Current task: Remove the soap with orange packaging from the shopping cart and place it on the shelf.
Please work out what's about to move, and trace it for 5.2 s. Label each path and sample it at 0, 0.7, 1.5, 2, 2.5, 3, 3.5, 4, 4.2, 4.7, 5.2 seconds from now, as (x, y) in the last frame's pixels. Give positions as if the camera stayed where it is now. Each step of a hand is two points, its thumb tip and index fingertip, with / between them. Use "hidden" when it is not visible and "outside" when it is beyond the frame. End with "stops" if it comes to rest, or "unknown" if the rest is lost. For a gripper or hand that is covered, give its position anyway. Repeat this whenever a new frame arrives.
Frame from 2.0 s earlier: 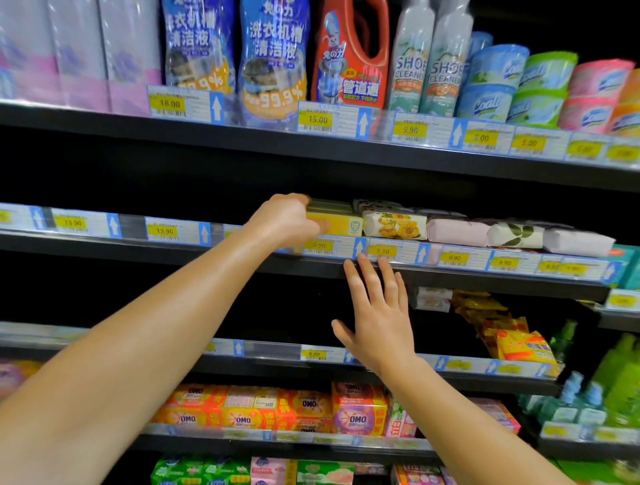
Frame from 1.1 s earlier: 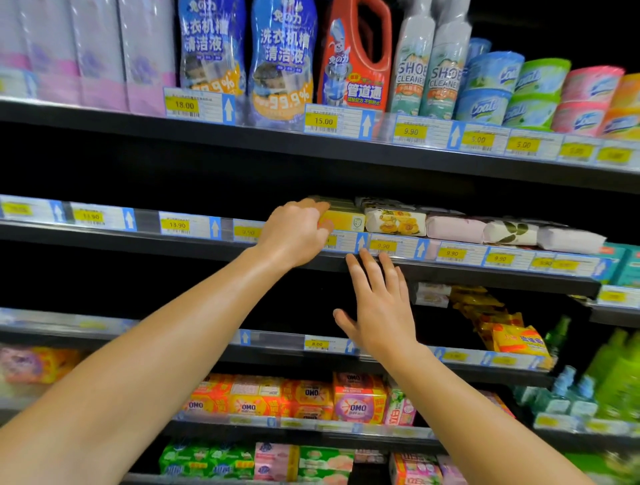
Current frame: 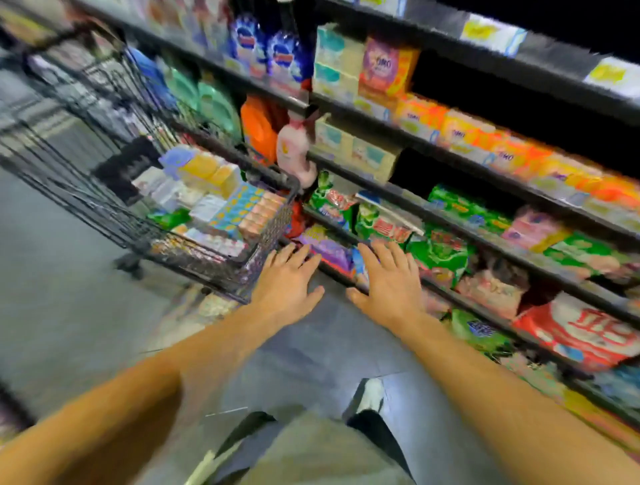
orange and white soap box: (224, 178) (224, 178) (224, 178) (227, 179) (237, 184) (235, 187) (236, 168) (265, 185) (317, 216) (614, 151) outside
orange and white soap box: (210, 171) (210, 171) (210, 171) (212, 169) (216, 170) (218, 170) (206, 159) (241, 171) (286, 196) (520, 102) outside
left hand: (322, 288)/(317, 255) (192, 224)/(186, 208) (187, 167)/(187, 166) (206, 176)/(205, 165) (213, 179)/(210, 165) (212, 172)/(212, 163) (196, 160)/(202, 157) (233, 178)/(243, 155) (281, 192)/(289, 175) (518, 84)/(533, 55) outside
right hand: (346, 289)/(362, 243) (221, 225)/(230, 193) (208, 182)/(231, 176) (215, 177)/(230, 185) (222, 184)/(241, 191) (225, 188)/(240, 187) (231, 168)/(233, 170) (249, 184)/(268, 179) (318, 213)/(324, 207) (627, 146)/outside outside

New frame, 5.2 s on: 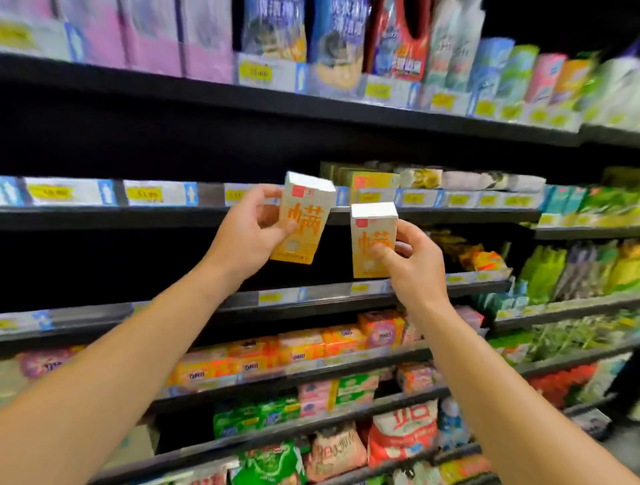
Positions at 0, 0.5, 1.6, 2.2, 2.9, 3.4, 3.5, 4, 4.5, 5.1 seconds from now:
orange and white soap box: (373, 240) (378, 207) (365, 217) (364, 218) (351, 158) (336, 159) (334, 162) (331, 166) stops
orange and white soap box: (302, 218) (330, 154) (323, 165) (325, 165) (331, 151) (336, 139) (337, 137) hidden hidden hidden
left hand: (296, 219)/(293, 195) (326, 164)/(321, 135) (319, 168)/(309, 138) (320, 169)/(307, 130) (343, 158)/(339, 124) (329, 157)/(326, 126) (327, 158)/(321, 129) (325, 161)/(318, 132) stops
right hand: (374, 242)/(379, 219) (380, 213)/(380, 192) (368, 220)/(369, 202) (365, 221)/(368, 203) (341, 216)/(359, 185) (330, 246)/(352, 210) stops

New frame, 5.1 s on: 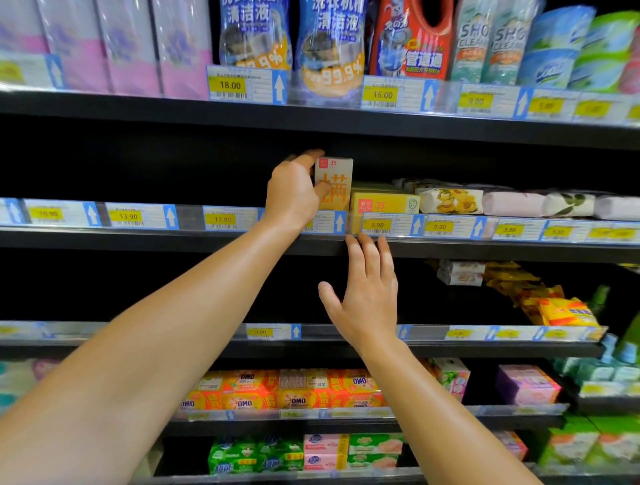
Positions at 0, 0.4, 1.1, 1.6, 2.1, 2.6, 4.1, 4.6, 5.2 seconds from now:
left hand: (326, 179)/(317, 148) (313, 218)/(304, 180) outside unknown
right hand: (325, 279)/(355, 238) (317, 284)/(349, 239) outside outside unknown

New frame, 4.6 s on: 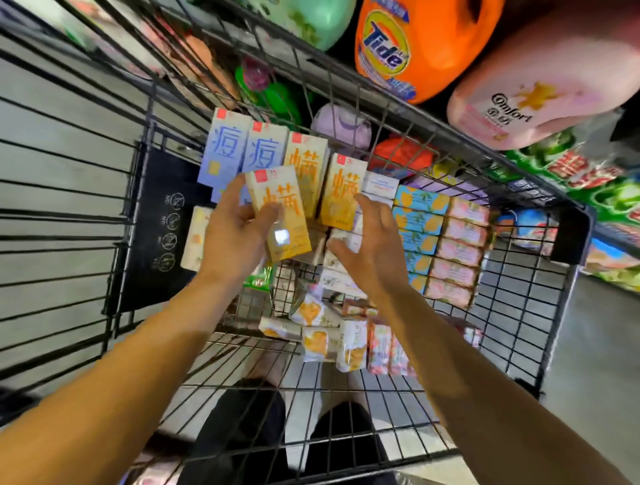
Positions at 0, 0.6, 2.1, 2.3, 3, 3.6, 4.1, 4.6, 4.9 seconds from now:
orange and white soap box: (279, 212) (277, 216) outside hidden hidden hidden hidden hidden hidden
orange and white soap box: (342, 191) (356, 195) outside hidden hidden hidden hidden hidden hidden
right hand: (329, 238)/(356, 194) (354, 225)/(369, 188) outside unknown

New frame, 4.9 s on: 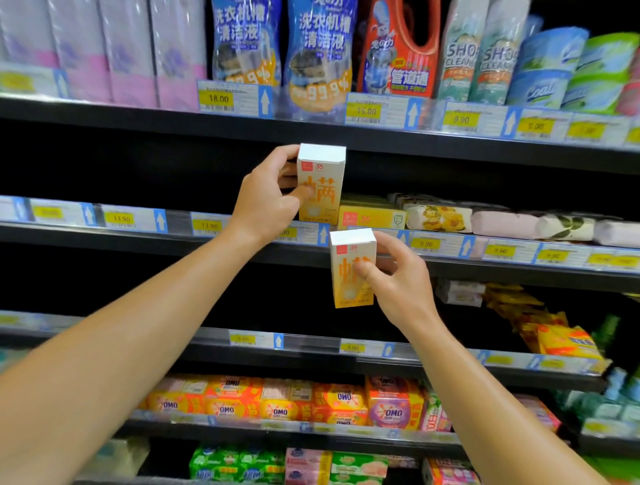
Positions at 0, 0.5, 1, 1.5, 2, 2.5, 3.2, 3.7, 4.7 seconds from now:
orange and white soap box: (320, 184) (315, 193) (319, 197) (324, 196) stops
orange and white soap box: (353, 268) (350, 270) (349, 271) (348, 268) (299, 230) (258, 181) (274, 194) (287, 194) (274, 215)
left hand: (311, 187)/(310, 150) (307, 192)/(306, 175) (307, 194)/(302, 157) (302, 190)/(287, 149) (286, 226)/(283, 190) (245, 188)/(239, 150) (265, 191)/(253, 158) (283, 196)/(270, 159) (137, 484)/(137, 426)
right hand: (357, 259)/(362, 230) (355, 261)/(360, 231) (355, 261)/(359, 232) (352, 257)/(358, 228) (298, 223)/(311, 189) (285, 286)/(299, 238) (285, 289)/(301, 240) (282, 292)/(302, 240) outside/(204, 412)

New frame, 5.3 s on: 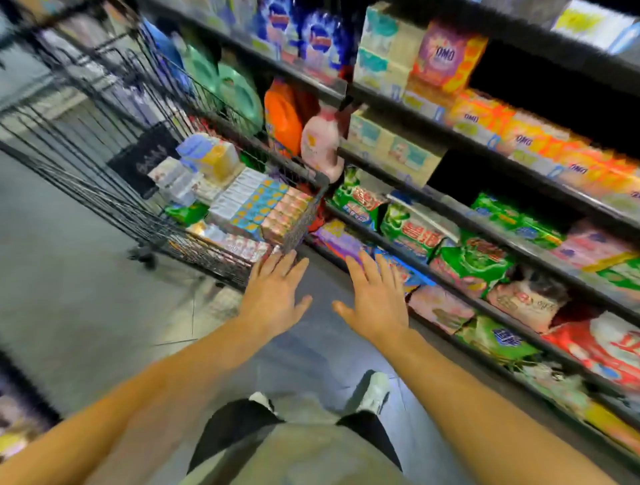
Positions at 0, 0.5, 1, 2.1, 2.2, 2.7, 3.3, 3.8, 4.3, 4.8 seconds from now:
orange and white soap box: (219, 160) (219, 160) (219, 160) (226, 166) (222, 163) (194, 153) (197, 153) (200, 144) (254, 158) (418, 179)
orange and white soap box: hidden hidden hidden (173, 99) (173, 99) (173, 99) (186, 108) (161, 72) (197, 89) (455, 207)
left hand: (309, 297)/(301, 262) (218, 237)/(213, 207) (187, 184)/(186, 162) (194, 164)/(200, 160) (196, 158)/(200, 152) (188, 147)/(187, 136) (192, 149)/(193, 136) (192, 137)/(197, 122) (243, 156)/(255, 125) (407, 182)/(443, 114)
right hand: (332, 297)/(351, 250) (244, 248)/(260, 211) (215, 190)/(233, 167) (216, 169)/(223, 170) (211, 165)/(218, 167) (209, 170)/(222, 163) (217, 169)/(239, 169) (209, 156)/(232, 157) (290, 178)/(290, 171) (485, 250)/(513, 226)

